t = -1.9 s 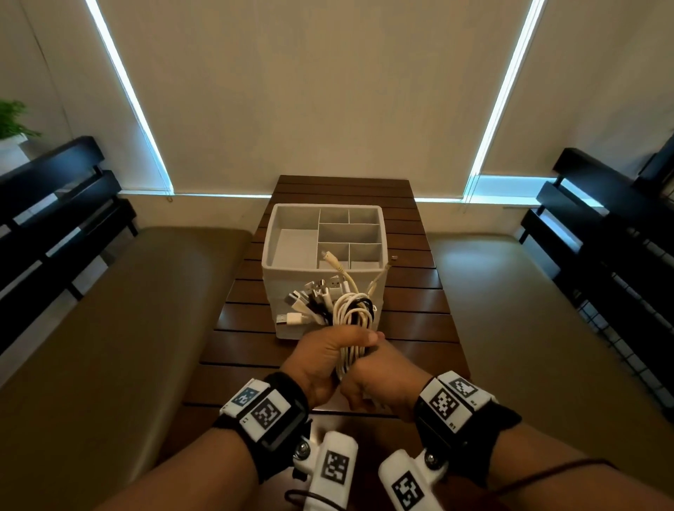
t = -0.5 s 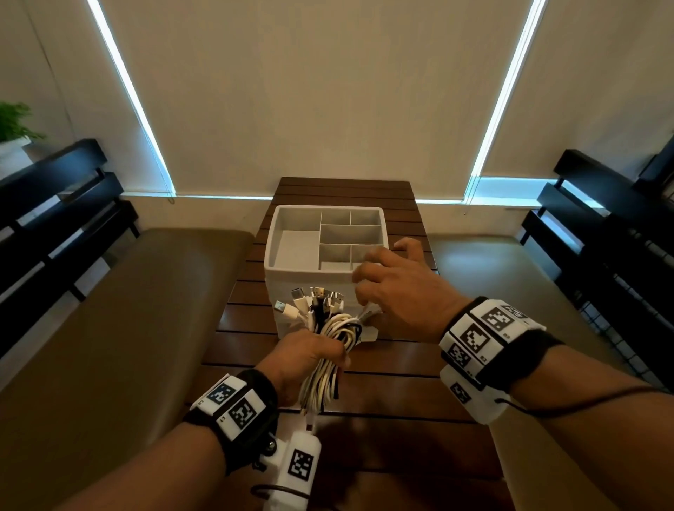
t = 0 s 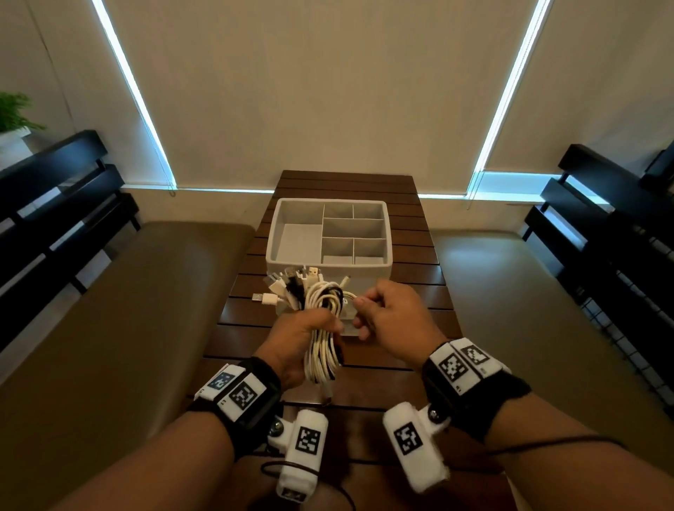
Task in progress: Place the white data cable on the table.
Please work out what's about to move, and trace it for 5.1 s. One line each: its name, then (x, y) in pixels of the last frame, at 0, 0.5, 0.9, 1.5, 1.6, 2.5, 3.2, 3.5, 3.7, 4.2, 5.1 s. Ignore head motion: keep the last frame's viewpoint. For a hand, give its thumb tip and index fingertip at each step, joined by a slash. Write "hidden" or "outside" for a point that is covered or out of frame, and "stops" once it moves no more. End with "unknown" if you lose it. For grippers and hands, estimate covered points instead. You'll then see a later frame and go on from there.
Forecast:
bundle of white and black data cables: (317, 321) (331, 324) (329, 323) (274, 305) (277, 305) (293, 358) (293, 367) (295, 373) (297, 398) (296, 352) (336, 367)
translucent white plastic drawer: (329, 287) (329, 287) (329, 287) (329, 287) (329, 287) (329, 287) (323, 350) (320, 352) (318, 361) (322, 359) (321, 387)
left hand: (342, 331)/(339, 327) (355, 332)/(361, 318) (350, 331)/(354, 322) (296, 301)/(289, 301) (298, 296)/(292, 295) (311, 339)/(307, 348) (312, 346)/(309, 351) (313, 351)/(310, 353) (313, 373)/(312, 382) (305, 344)/(318, 352) (341, 393)/(340, 361)
right hand: (355, 298)/(357, 306) (358, 316)/(353, 318) (352, 327)/(341, 329) (340, 249)/(362, 213) (332, 247)/(350, 212) (348, 292)/(348, 280) (349, 301)/(352, 301) (349, 303)/(352, 303) (348, 300)/(352, 301) (349, 301)/(354, 296) (346, 302)/(355, 292)

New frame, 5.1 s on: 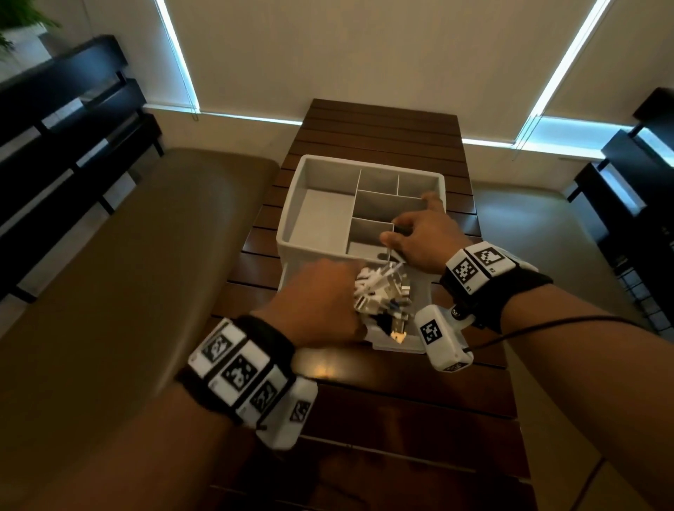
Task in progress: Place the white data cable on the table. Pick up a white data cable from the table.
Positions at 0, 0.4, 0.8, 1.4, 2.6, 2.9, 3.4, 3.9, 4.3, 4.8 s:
bundle of white and black data cables: (369, 297) (368, 305) (371, 310) (368, 308) (357, 304) (358, 304) (358, 298) (356, 286) stops
translucent white plastic drawer: (353, 314) (352, 311) (352, 311) (352, 311) (352, 311) (352, 311) (352, 311) (348, 300) stops
left hand: (373, 323)/(374, 292) (361, 301)/(369, 282) (366, 305)/(371, 289) (363, 316)/(370, 289) (343, 321)/(337, 301) (347, 312)/(344, 301) (339, 337)/(347, 320) (318, 318)/(340, 298) (321, 317)/(340, 300) (318, 310)/(333, 284)
right hand: (381, 235)/(390, 227) (380, 235)/(387, 229) (376, 297)/(390, 220) (367, 309)/(385, 212) (363, 283)/(387, 221) (366, 279)/(387, 221) (376, 304)/(387, 221) (377, 273)/(388, 216) (383, 278)/(387, 217) (378, 291)/(389, 217)

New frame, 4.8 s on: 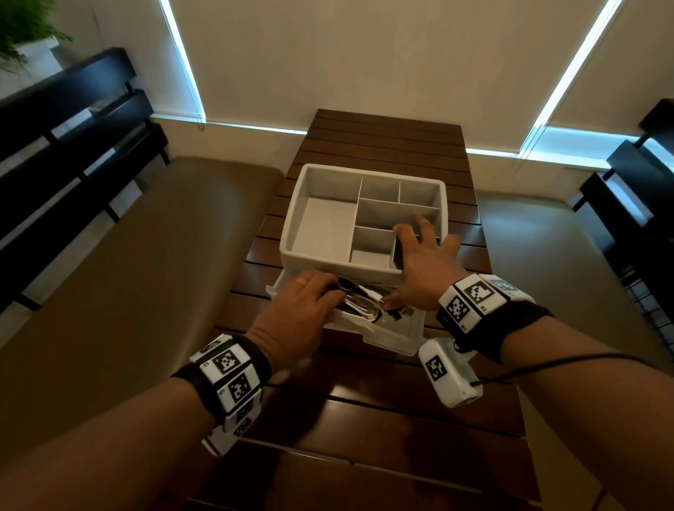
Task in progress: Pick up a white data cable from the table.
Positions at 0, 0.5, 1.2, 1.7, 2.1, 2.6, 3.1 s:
bundle of white and black data cables: (358, 299) (360, 300) (354, 290) (350, 283) hidden hidden hidden
translucent white plastic drawer: (350, 313) (350, 313) (352, 298) (357, 295) (356, 292) (367, 255) (367, 255)
left hand: (322, 324)/(336, 298) (319, 329)/(335, 291) (317, 306)/(323, 290) (297, 299)/(291, 256) (296, 284)/(291, 253) (306, 262)/(303, 252) (318, 240)/(315, 231)
right hand: (382, 305)/(393, 229) (381, 297)/(397, 232) (390, 300)/(392, 229) (403, 309)/(430, 255) (406, 298)/(421, 268) (420, 281)/(424, 262) (422, 256)/(428, 241)

